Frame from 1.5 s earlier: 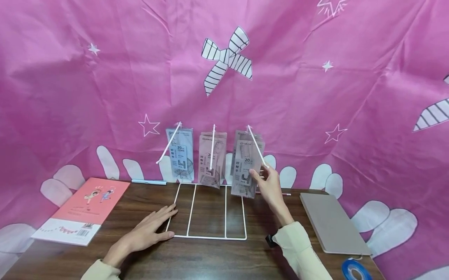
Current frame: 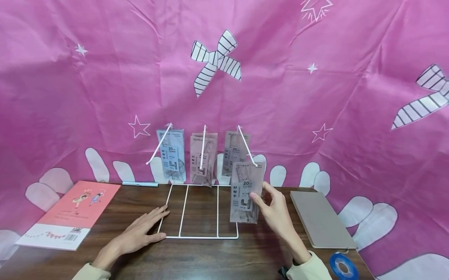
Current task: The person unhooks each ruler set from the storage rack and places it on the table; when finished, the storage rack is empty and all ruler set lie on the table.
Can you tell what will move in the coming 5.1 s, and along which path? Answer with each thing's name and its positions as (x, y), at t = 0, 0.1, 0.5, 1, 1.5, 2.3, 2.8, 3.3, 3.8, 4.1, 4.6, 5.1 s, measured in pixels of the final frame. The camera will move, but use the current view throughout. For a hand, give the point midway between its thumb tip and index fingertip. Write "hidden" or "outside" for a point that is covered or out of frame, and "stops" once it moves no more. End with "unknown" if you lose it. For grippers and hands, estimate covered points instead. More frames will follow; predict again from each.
pale pink ruler set: (246, 193) (247, 194) (250, 199) (255, 205) (271, 206) (291, 228) (290, 228) (285, 216) stops
pale pink ruler set: (236, 152) (236, 152) (236, 152) (236, 152) (236, 152) (236, 152) (236, 152) (236, 152) (227, 151) (228, 153) (231, 161) (235, 169)
right hand: (255, 193) (255, 194) (259, 199) (263, 203) (280, 205) (299, 220) (299, 217) (259, 180) (243, 162) (244, 161) (248, 167) (252, 177)

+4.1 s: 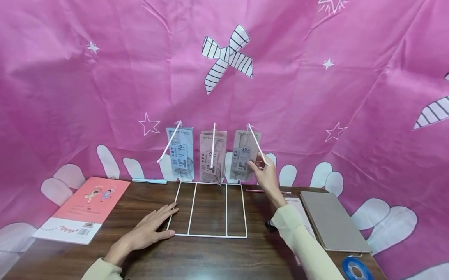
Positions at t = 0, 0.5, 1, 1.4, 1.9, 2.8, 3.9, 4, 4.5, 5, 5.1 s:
pale pink ruler set: (245, 156) (248, 163) (251, 171) (254, 178) (258, 186) (264, 198) (276, 209) (274, 212) (269, 223) (269, 226) (266, 221)
right hand: (254, 160) (258, 166) (262, 176) (264, 183) (267, 192) (276, 206) (286, 213) (284, 215) (279, 220) (279, 217) (274, 217)

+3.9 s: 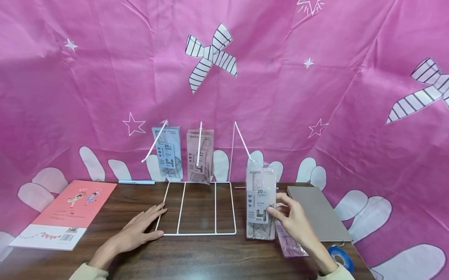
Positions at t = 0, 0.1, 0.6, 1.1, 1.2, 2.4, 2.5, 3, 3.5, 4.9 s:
pale pink ruler set: (261, 204) (259, 207) (256, 218) (255, 221) (252, 218) stops
pink ruler set: (200, 158) (200, 158) (200, 158) (200, 158) (200, 158) (200, 158) (200, 158) (200, 157) (202, 166) (202, 187)
right hand: (272, 207) (271, 209) (266, 215) (266, 212) (262, 213) (218, 189) (215, 180) (206, 162) (207, 167) (207, 191)

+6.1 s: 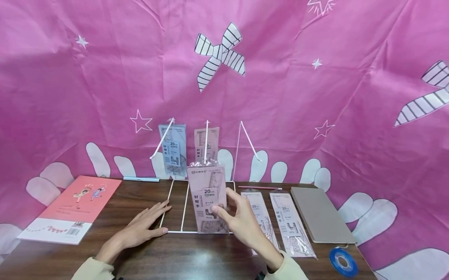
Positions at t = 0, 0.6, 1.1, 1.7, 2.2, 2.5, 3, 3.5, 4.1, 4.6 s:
pink ruler set: (208, 199) (200, 215) (178, 251) (176, 270) stops
pink ruler set: (207, 145) (207, 145) (207, 145) (207, 145) (207, 145) (207, 145) (199, 149) (198, 154) (201, 165) (200, 174)
right hand: (215, 203) (207, 217) (186, 247) (181, 263) (183, 240) (210, 176) (213, 154) (210, 159) (212, 171) (211, 181)

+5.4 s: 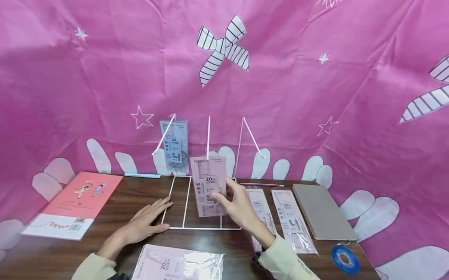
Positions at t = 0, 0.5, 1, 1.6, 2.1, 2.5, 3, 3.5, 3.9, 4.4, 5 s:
pink ruler set: (210, 187) (210, 190) (211, 195) (212, 194) (213, 204) (219, 210) (252, 233) (262, 270) (262, 272) (262, 272) (256, 269)
right hand: (214, 189) (215, 193) (215, 197) (215, 197) (217, 206) (226, 214) (260, 236) (272, 273) (271, 278) (269, 267) (235, 224)

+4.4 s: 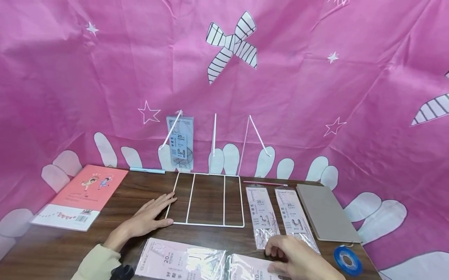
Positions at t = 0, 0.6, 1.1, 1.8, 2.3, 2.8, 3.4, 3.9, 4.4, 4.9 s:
blue ruler set: (181, 144) (181, 144) (181, 144) (181, 144) (181, 144) (186, 143) (182, 147) (179, 153) (177, 161) (173, 169)
left hand: (177, 211) (178, 211) (178, 211) (177, 197) (169, 155) (177, 152) (182, 151) (179, 157) (177, 164) (172, 172)
right hand: (272, 265) (239, 221) (244, 223) stops

